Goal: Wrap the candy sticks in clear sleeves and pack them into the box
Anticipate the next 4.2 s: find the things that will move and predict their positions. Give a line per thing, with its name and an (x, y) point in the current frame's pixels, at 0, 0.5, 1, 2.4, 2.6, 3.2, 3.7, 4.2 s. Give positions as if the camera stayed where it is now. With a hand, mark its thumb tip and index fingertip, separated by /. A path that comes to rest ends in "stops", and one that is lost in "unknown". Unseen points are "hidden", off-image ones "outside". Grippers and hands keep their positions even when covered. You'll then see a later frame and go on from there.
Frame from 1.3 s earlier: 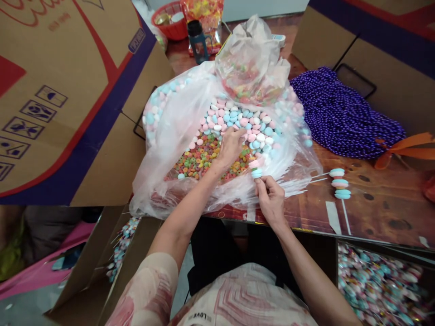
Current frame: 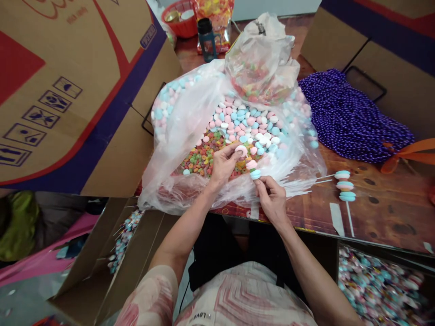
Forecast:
marshmallow candy stick: (255, 173) (251, 173) (252, 173) (271, 182) (324, 186) (373, 201) stops
pink and white marshmallow: (241, 151) (243, 153) (247, 158) (271, 164) (317, 165) (373, 183) stops
left hand: (245, 150)/(244, 145) (241, 151)/(244, 146) (245, 158)/(249, 153) (262, 173)/(268, 163) (259, 165)/(264, 150) (229, 139)/(235, 136) (226, 142)/(228, 135) (231, 138)/(234, 135)
right hand: (257, 181)/(256, 190) (254, 180)/(254, 190) (255, 180)/(256, 192) (270, 191)/(263, 195) (322, 199)/(315, 194) (307, 196)/(303, 196) (273, 190)/(271, 194) (270, 192)/(266, 191)

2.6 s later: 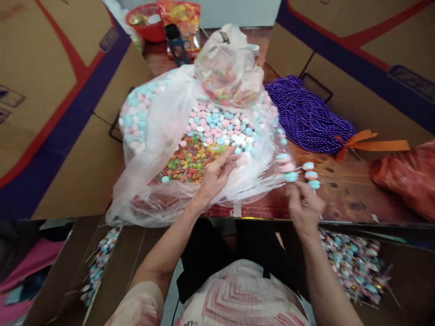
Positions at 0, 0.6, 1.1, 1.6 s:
marshmallow candy stick: (290, 176) (328, 183) stops
pink and white marshmallow: (283, 158) (326, 169) stops
left hand: (233, 163)/(237, 148) (205, 141)/(211, 137) (202, 144)/(204, 137) (207, 139)/(210, 137)
right hand: (290, 187)/(285, 184) (279, 187)/(276, 188) (250, 185)/(249, 189) (248, 188)/(244, 187)

